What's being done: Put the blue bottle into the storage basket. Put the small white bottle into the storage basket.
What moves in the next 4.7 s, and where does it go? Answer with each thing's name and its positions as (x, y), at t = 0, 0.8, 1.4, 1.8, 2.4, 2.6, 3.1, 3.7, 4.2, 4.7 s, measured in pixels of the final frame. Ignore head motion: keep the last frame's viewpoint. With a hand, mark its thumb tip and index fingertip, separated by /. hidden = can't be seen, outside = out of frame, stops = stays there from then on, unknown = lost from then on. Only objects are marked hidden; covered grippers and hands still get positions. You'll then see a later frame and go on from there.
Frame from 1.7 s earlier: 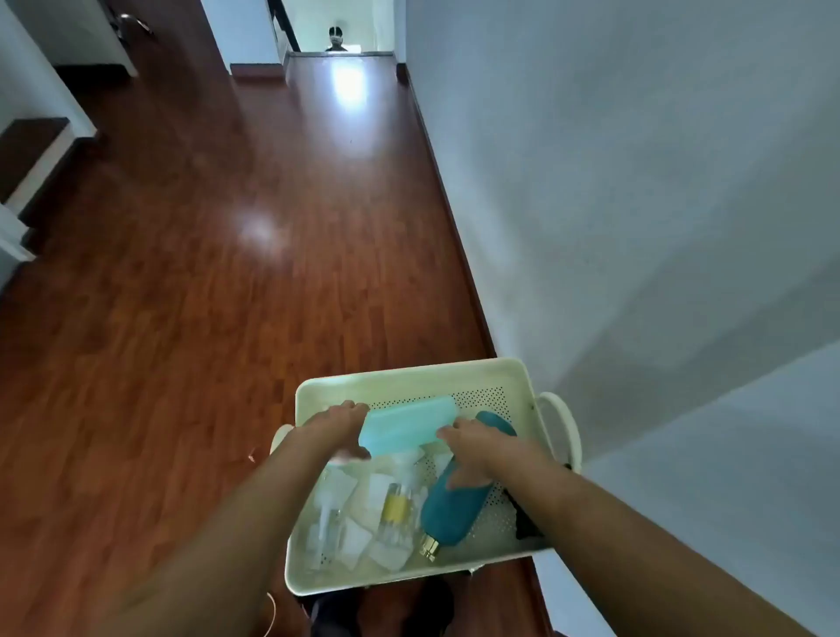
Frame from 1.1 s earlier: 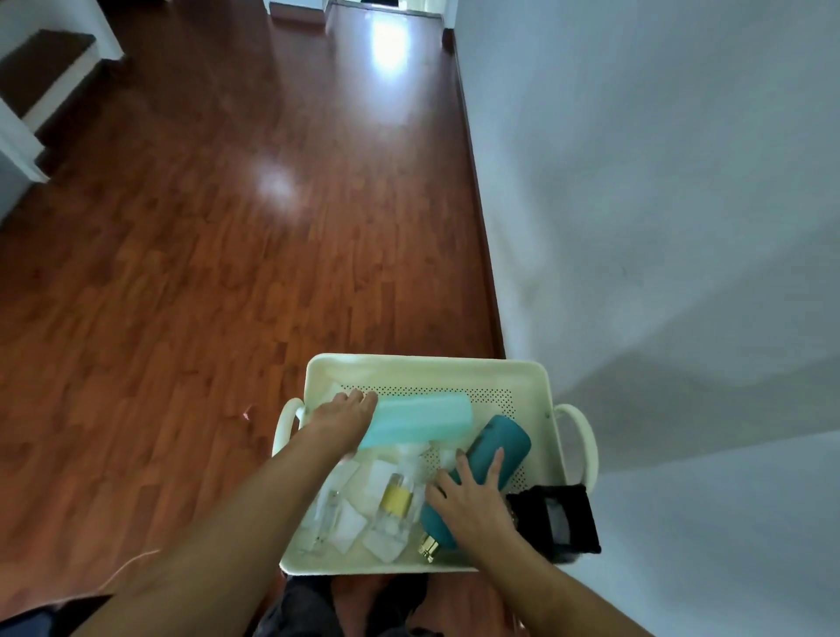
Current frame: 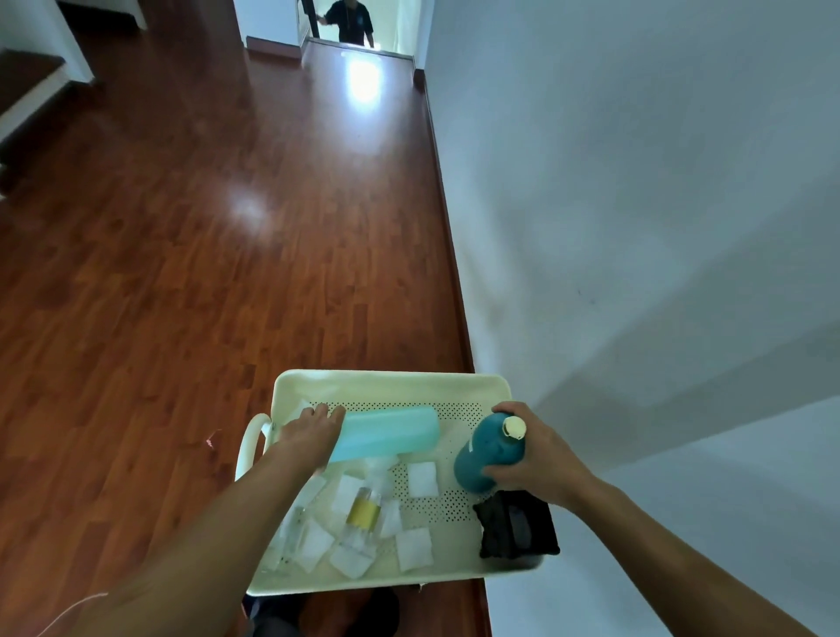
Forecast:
large light blue bottle: (378, 432) (380, 431) (432, 403) (453, 399) (444, 390) stops
small white-capped bottle with yellow band: (365, 511) (365, 511) (365, 511) (365, 511) (365, 511) (365, 511) (362, 512) (366, 504) (369, 463) (368, 478)
small clear bottle with white cap: (289, 535) (289, 535) (289, 535) (289, 535) (289, 535) (289, 535) (290, 537) (296, 523) (311, 441) (313, 445)
left hand: (311, 455)/(337, 404) (340, 473)/(343, 409) (433, 401)/(421, 361) (474, 406)/(464, 348) (387, 414)/(384, 360) (342, 444)/(341, 413) (325, 504)/(307, 470) (321, 493)/(305, 458) (331, 435)/(315, 393) (328, 456)/(317, 419)
right hand: (485, 476)/(492, 412) (498, 471)/(502, 417) (499, 472)/(504, 416) (495, 467)/(510, 410) (476, 464)/(476, 429) (429, 487)/(426, 465) (354, 492)/(390, 466) (357, 485)/(393, 462) (353, 477)/(375, 436) (356, 500)/(373, 448)

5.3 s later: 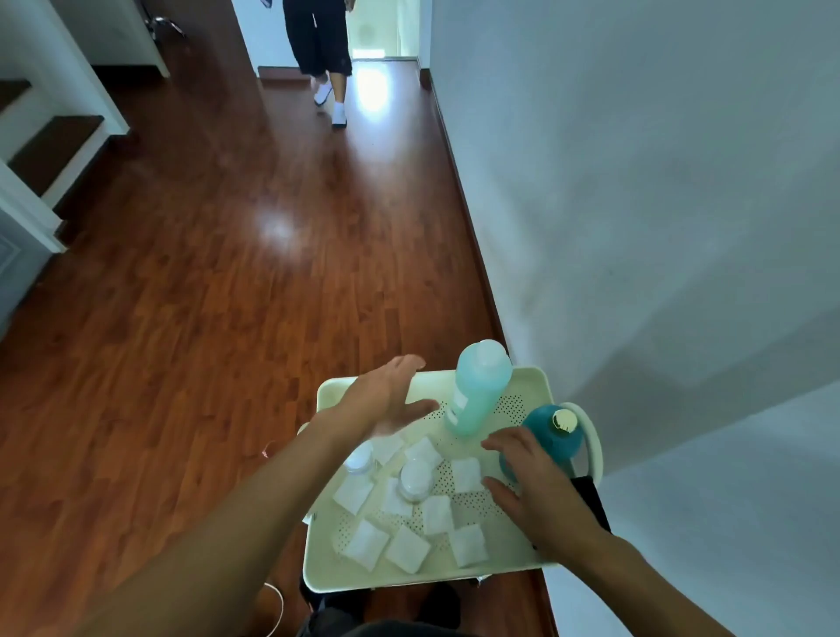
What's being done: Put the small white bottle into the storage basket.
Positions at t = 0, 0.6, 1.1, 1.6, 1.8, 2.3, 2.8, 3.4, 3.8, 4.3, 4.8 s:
dark teal bottle with gold cap: (547, 436) (533, 445) (530, 395) (528, 382) (530, 380) (539, 382) stops
large light blue bottle: (478, 386) (481, 390) (484, 391) (486, 387) (488, 380) (504, 373) (495, 369) stops
small white-capped bottle with yellow band: (416, 481) (416, 481) (416, 481) (416, 481) (416, 481) (416, 481) (416, 481) (419, 476) (421, 467) (415, 407) (431, 402)
left hand: (437, 403)/(421, 360) (498, 390)/(497, 340) (498, 387)/(496, 339) (492, 403)/(494, 337) (495, 392)/(500, 333) (510, 385)/(517, 326) (442, 392)/(440, 351) (376, 456)/(375, 428) (371, 456)/(375, 436) (375, 453)/(373, 429) (368, 465)/(371, 431)
right hand: (483, 478)/(481, 445) (536, 472)/(543, 409) (538, 411)/(541, 356) (535, 396)/(544, 333) (535, 395)/(551, 332) (550, 390)/(563, 349) (514, 429)/(524, 416) (413, 494)/(414, 449) (414, 474)/(421, 443) (414, 409)/(413, 385) (441, 391)/(425, 392)

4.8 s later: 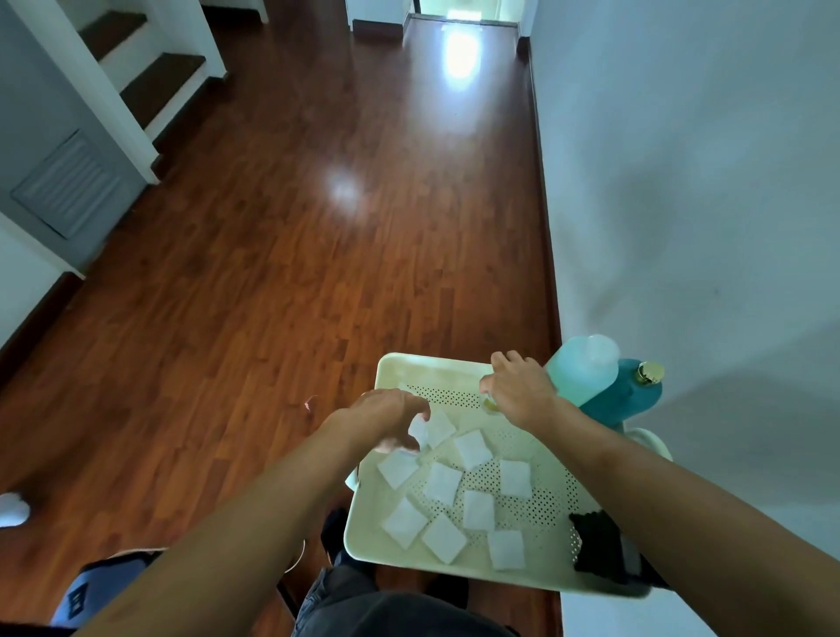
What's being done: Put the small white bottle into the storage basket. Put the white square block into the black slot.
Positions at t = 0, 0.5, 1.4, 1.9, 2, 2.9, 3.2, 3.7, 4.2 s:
small white-capped bottle with yellow band: (491, 397) (497, 394) (507, 391) stops
small clear bottle with white cap: (416, 429) (416, 415) (478, 379) (475, 386) stops
white square pad: (516, 478) (516, 478) (516, 478) (516, 478) (516, 478) (510, 476) (512, 453) (547, 435) (666, 534)
white square pad: (472, 449) (472, 449) (472, 449) (472, 449) (472, 449) (474, 454) (472, 448) (496, 441) (516, 461)
left hand: (420, 447)/(427, 413) (421, 430)/(426, 397) (488, 386)/(479, 357) (463, 422)/(448, 398) (461, 433)/(453, 421) (458, 429)/(460, 435) (455, 432)/(455, 437) (477, 438)/(476, 443) (496, 466)/(493, 473)
right hand: (506, 388)/(487, 385) (500, 396)/(498, 399) (504, 518)/(498, 511) (526, 489)/(528, 496) (531, 486)/(530, 492) (530, 479)/(527, 483) (532, 454)/(530, 460) (569, 437)/(568, 444) (691, 546)/(694, 559)

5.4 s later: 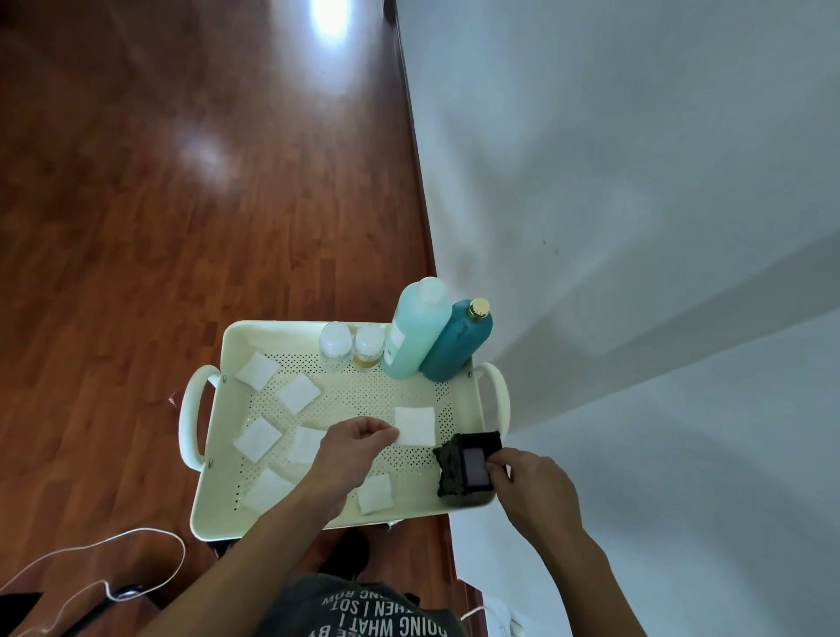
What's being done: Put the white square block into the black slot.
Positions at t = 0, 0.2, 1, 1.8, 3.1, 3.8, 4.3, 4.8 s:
white square pad: (415, 426) (435, 429) (482, 465) (471, 464) (477, 469) (477, 469) (477, 469) hidden
white square pad: (374, 493) (374, 493) (374, 493) (374, 493) (373, 493) (404, 434) (500, 448) (478, 469)
white square pad: (307, 445) (307, 445) (307, 445) (307, 445) (316, 448) (337, 410) (399, 437) (401, 443)
left hand: (396, 431)/(392, 439) (415, 435)/(411, 441) (356, 452)/(349, 458) (297, 443)/(284, 443) (295, 442)/(292, 455) (325, 411)/(321, 419) (382, 441)/(380, 448) (381, 445)/(379, 453)
right hand: (495, 461)/(489, 464) (478, 442)/(474, 449) (493, 459)/(498, 469) (496, 466)/(488, 476) (388, 482)/(395, 483) (427, 425)/(426, 433) (521, 443)/(526, 456) (495, 457)/(496, 471)

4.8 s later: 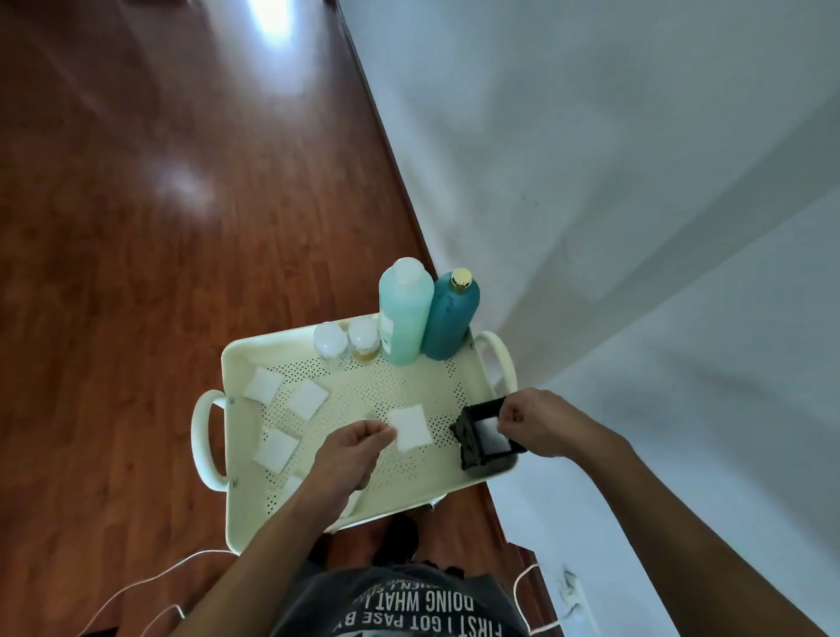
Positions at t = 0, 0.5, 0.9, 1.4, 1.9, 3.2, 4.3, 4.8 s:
white square pad: (409, 427) (420, 421) (447, 419) (488, 428) (490, 431) hidden (492, 432) (492, 432)
white square pad: (340, 495) (340, 495) (340, 495) (340, 495) (340, 495) (340, 495) (340, 491) (397, 423)
white square pad: (290, 491) (290, 491) (290, 491) (290, 491) (290, 491) (290, 491) (292, 509) (335, 459)
left hand: (392, 433)/(392, 440) (405, 424)/(403, 431) (431, 421)/(427, 428) (473, 427)/(472, 437) (482, 432)/(479, 437) (333, 417)/(331, 422) (295, 479)/(297, 484) (331, 436)/(327, 444)
right hand: (507, 422)/(510, 434) (510, 415)/(502, 423) (513, 436)/(503, 445) (540, 427)/(530, 433) (532, 430)/(525, 429) (460, 412)/(454, 415) (352, 474)/(355, 474) (412, 413)/(419, 416)

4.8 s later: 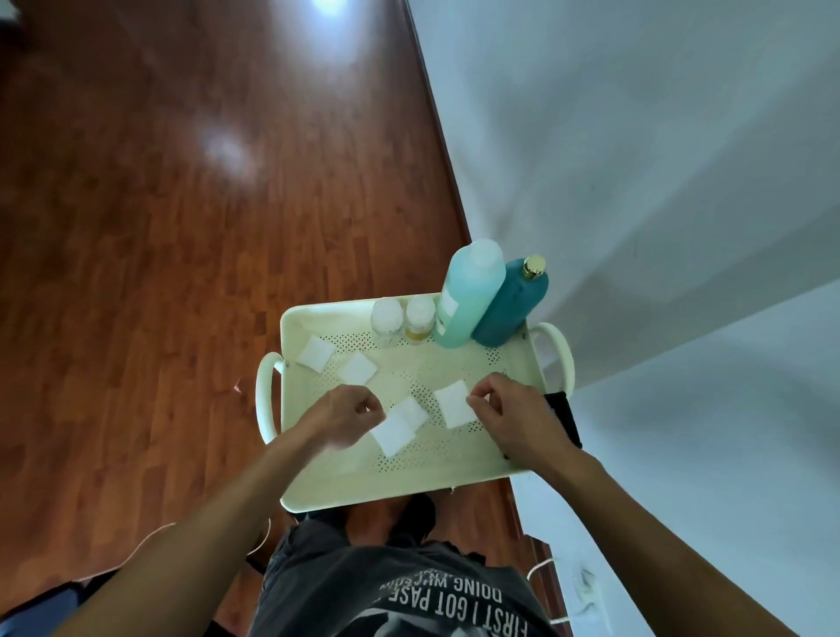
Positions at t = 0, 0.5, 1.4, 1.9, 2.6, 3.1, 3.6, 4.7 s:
white square pad: (455, 405) (566, 403) (552, 424) (543, 420) hidden hidden hidden hidden
white square pad: (391, 432) (471, 410) (481, 416) (492, 408) (549, 421) (550, 424) (544, 421) hidden
left hand: (383, 409)/(379, 417) (451, 400)/(447, 408) (462, 401)/(460, 410) (471, 393)/(470, 403) (524, 423)/(519, 426) (468, 399)/(461, 411) (460, 399)/(453, 412) (360, 376)/(359, 381)
right hand: (470, 396)/(476, 400) (581, 399)/(586, 410) (565, 413)/(560, 411) (569, 442)/(542, 443) (562, 421)/(569, 434) (562, 422)/(574, 434) (552, 420)/(563, 403) (511, 400)/(509, 400)

